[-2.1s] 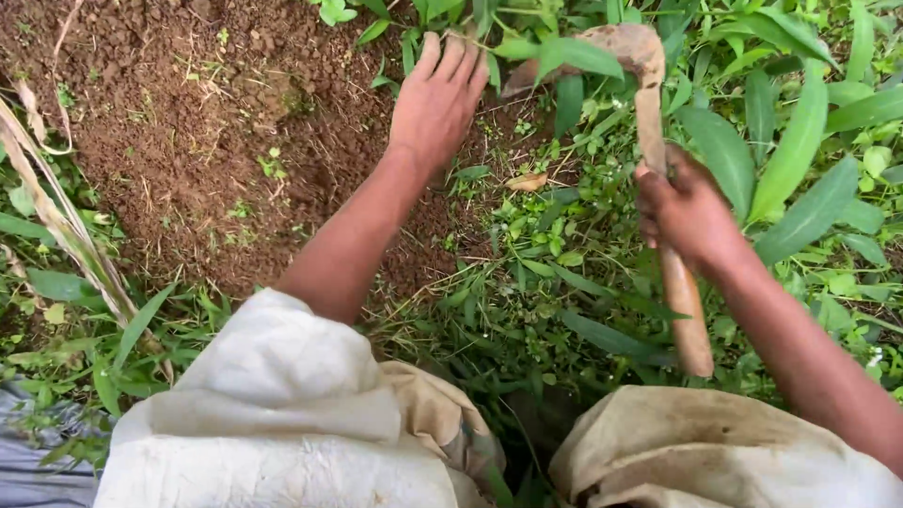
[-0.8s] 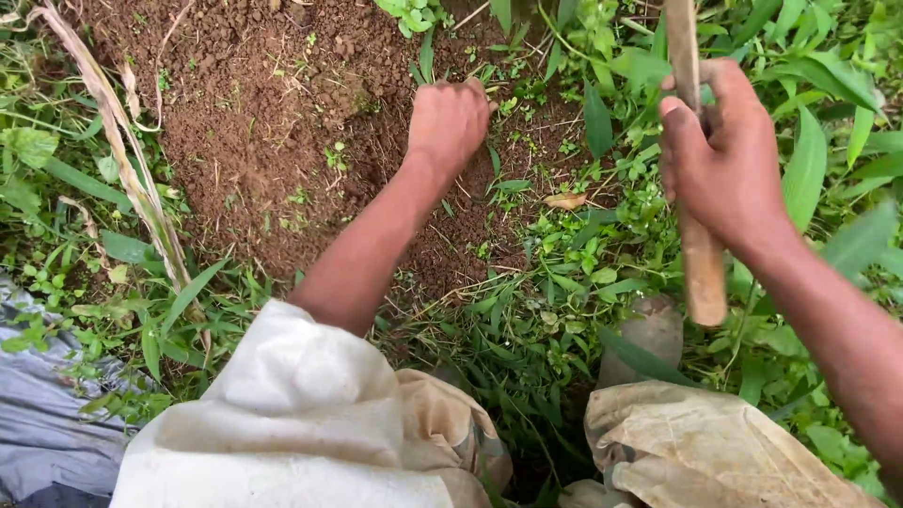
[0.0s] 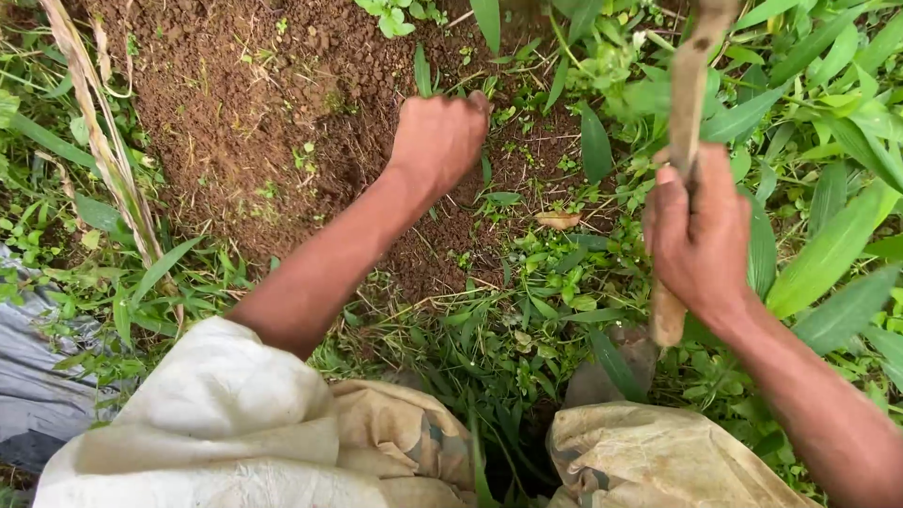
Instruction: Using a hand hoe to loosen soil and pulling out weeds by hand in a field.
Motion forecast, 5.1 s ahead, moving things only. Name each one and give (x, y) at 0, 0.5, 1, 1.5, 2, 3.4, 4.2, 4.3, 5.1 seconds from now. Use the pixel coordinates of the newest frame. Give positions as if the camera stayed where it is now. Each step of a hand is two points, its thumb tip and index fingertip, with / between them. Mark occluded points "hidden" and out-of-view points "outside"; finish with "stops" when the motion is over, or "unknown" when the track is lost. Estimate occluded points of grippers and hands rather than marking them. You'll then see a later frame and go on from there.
hand hoe with curved blade and wooden handle: (684, 120) (691, 123) (670, 132) (620, 163) (639, 137) (634, 158) (639, 173) (647, 164) (623, 179)
small tuft of narrow-leaved weeds: (426, 85) (431, 89) (439, 112) (442, 124) (441, 216) hidden hidden hidden hidden
left hand: (467, 122)/(456, 108) (468, 127)/(450, 130) (456, 152)/(449, 141) (444, 154)/(440, 155) (481, 252)/(466, 245) (444, 159)/(463, 132) (462, 247)/(454, 241) (474, 217)/(455, 190) (450, 173)/(449, 164)
right hand: (672, 171)/(661, 180) (658, 165)/(655, 177) (647, 164)/(646, 177) (618, 197)/(614, 207) (626, 175)/(634, 197) (620, 198)/(616, 178) (635, 208)/(641, 227) (639, 198)/(645, 217) (622, 204)/(622, 221)

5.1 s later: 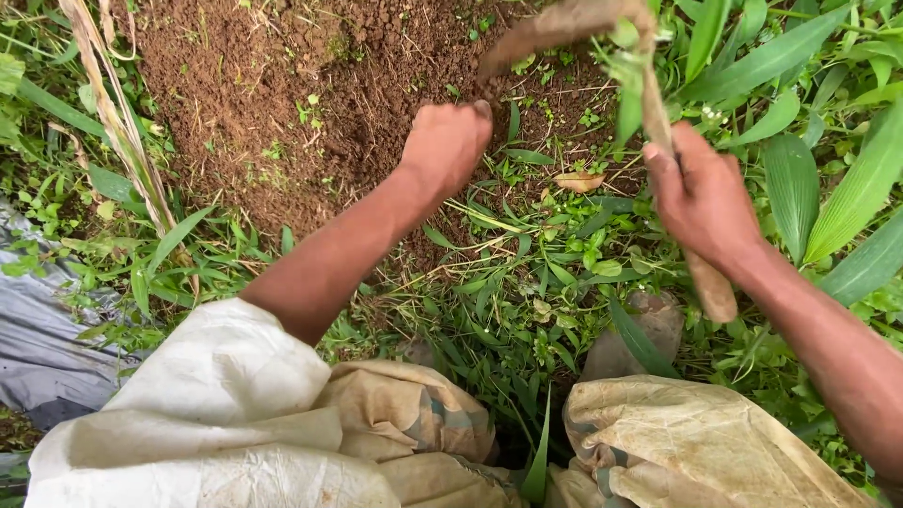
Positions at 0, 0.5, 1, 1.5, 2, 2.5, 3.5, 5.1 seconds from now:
hand hoe with curved blade and wooden handle: (657, 124) (666, 131) (652, 140) (667, 119) (676, 103) (672, 77) (609, 60) (757, 19)
left hand: (466, 127)/(465, 117) (442, 140)/(456, 138) (462, 186)/(449, 203) (440, 101)/(444, 93) (523, 134)/(526, 75) outside outside (528, 229)/(534, 189)
right hand: (655, 152)/(654, 173) (665, 163)/(664, 179) (652, 174)/(654, 188) (661, 153)/(666, 174) (666, 147)/(668, 167) (656, 130)/(657, 152) (593, 123)/(582, 126) (723, 61)/(703, 80)

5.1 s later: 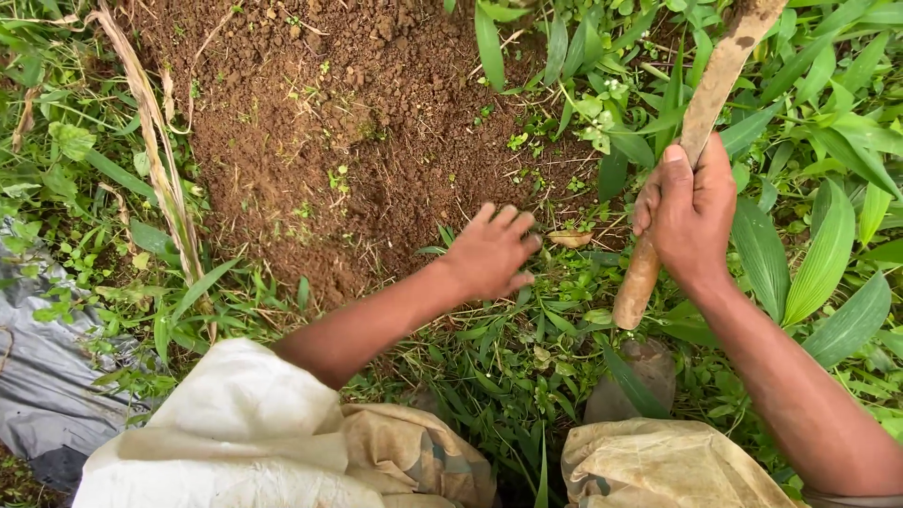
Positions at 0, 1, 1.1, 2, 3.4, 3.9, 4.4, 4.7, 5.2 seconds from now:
hand hoe with curved blade and wooden handle: (700, 120) (721, 170) (747, 154) (713, 152) (709, 143) (683, 127) (698, 143) (696, 159) (680, 136)
left hand: (529, 281)/(533, 246) (504, 66)/(517, 50) (484, 36)/(482, 42) (579, 83)/(551, 65) (504, 152)/(504, 149) (510, 154)/(516, 137) (497, 166)/(506, 154) (496, 168)/(517, 129) (518, 211)/(532, 192)
right hand: (679, 149)/(665, 162) (706, 204)/(702, 221) (718, 185)/(708, 199) (686, 188)/(679, 205) (689, 172)/(673, 183) (666, 164)/(654, 156) (682, 180)/(676, 169) (681, 188)/(679, 230) (661, 163)/(664, 181)

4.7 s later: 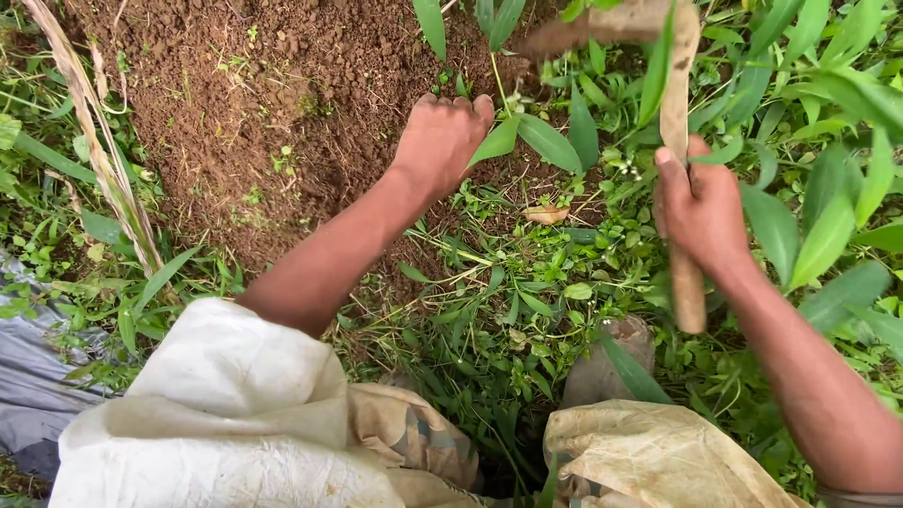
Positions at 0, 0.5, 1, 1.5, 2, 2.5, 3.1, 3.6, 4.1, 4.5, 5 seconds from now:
hand hoe with curved blade and wooden handle: (674, 127) (655, 102) (680, 172) (651, 151) (634, 139) (660, 184) (688, 177) (805, 118) (776, 186) (668, 277) (845, 126)
bunch of long-leaved weed stalks: hidden hidden hidden hidden hidden (643, 103) (643, 103) (643, 103) (649, 121) (619, 111) (546, 149)
left hand: (459, 142)/(481, 97) (486, 188)/(502, 166) (466, 229)/(473, 222) (503, 244)/(497, 196) (505, 274)/(515, 218) (504, 280)/(513, 223) (423, 99)/(448, 72) (557, 219)/(569, 175) (651, 134)/(615, 131) (650, 73)/(627, 85) (569, 93)/(570, 118)
right hand: (658, 159)/(655, 206) (634, 133)/(637, 154) (686, 196)/(679, 211) (644, 194)/(639, 183) (627, 173)/(627, 184) (659, 216)/(660, 232) (679, 208)/(671, 203) (776, 147)/(769, 166) (764, 221)/(762, 236) (671, 309)/(662, 305) (826, 159)/(820, 179)

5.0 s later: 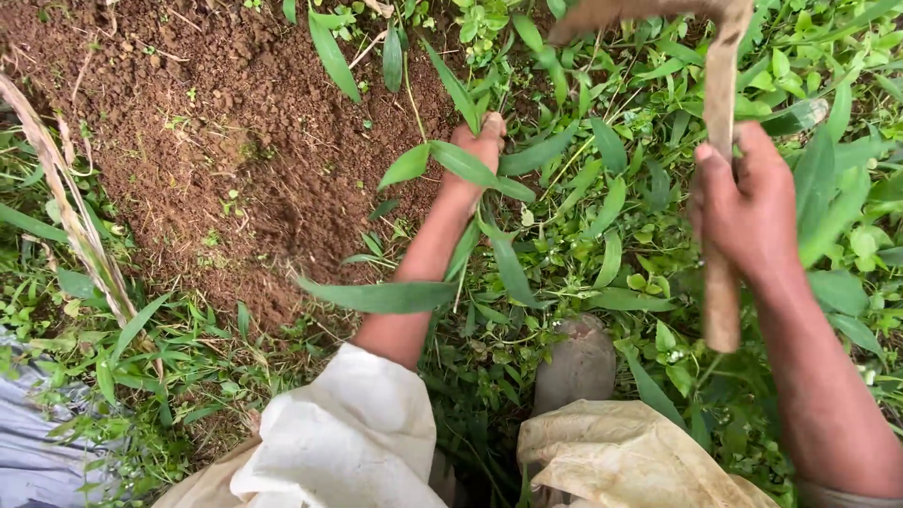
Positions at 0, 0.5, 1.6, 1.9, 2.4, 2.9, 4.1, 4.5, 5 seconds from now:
hand hoe with curved blade and wooden handle: (720, 124) (652, 158) (659, 86) (646, 127) (588, 202) (598, 208) (624, 105) (615, 96) (595, 129)
bunch of long-leaved weed stalks: (487, 169) (468, 219) (475, 272) (462, 239) (474, 153) (487, 142) (442, 264) (468, 288) (468, 288)
left hand: (496, 118)/(502, 140) (462, 177)/(463, 173) (475, 223)/(483, 240) (447, 178)/(446, 185) (477, 73)/(468, 97) (473, 40)/(478, 78) (437, 185)/(445, 190) (477, 205)/(467, 191) (488, 214)/(483, 194)
right hand: (711, 154)/(709, 172) (647, 184)/(641, 189) (645, 102)/(640, 121) (637, 156)/(641, 184) (586, 228)/(589, 237) (598, 232)/(592, 241) (615, 126)/(611, 149) (620, 116)/(613, 134) (599, 145)/(592, 157)

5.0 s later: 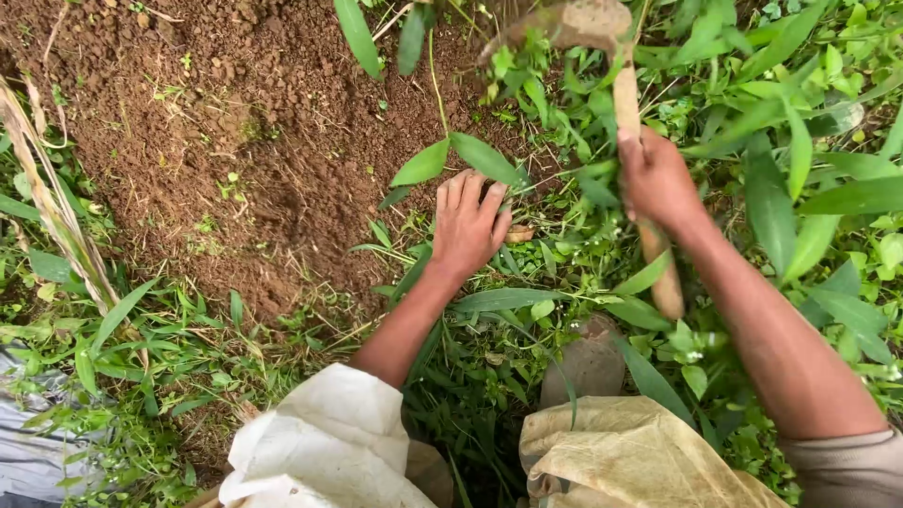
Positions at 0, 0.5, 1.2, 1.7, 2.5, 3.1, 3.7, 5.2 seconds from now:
hand hoe with curved blade and wooden handle: (628, 120) (647, 133) (637, 187) (763, 94) (647, 195) (688, 136) (677, 165) (687, 173)
left hand: (506, 206)/(502, 184) (510, 206)/(505, 184) (538, 203)/(536, 156) (538, 202)/(523, 162) (533, 212)/(530, 174) (543, 220)/(533, 184) (545, 216)/(535, 181) (482, 150)/(503, 126)
right hand: (631, 137)/(621, 150) (639, 158)/(631, 168) (638, 215)/(638, 239) (728, 112)/(714, 124) (642, 235)/(648, 238) (681, 169)/(671, 173) (678, 195)/(668, 208) (674, 201)/(670, 211)

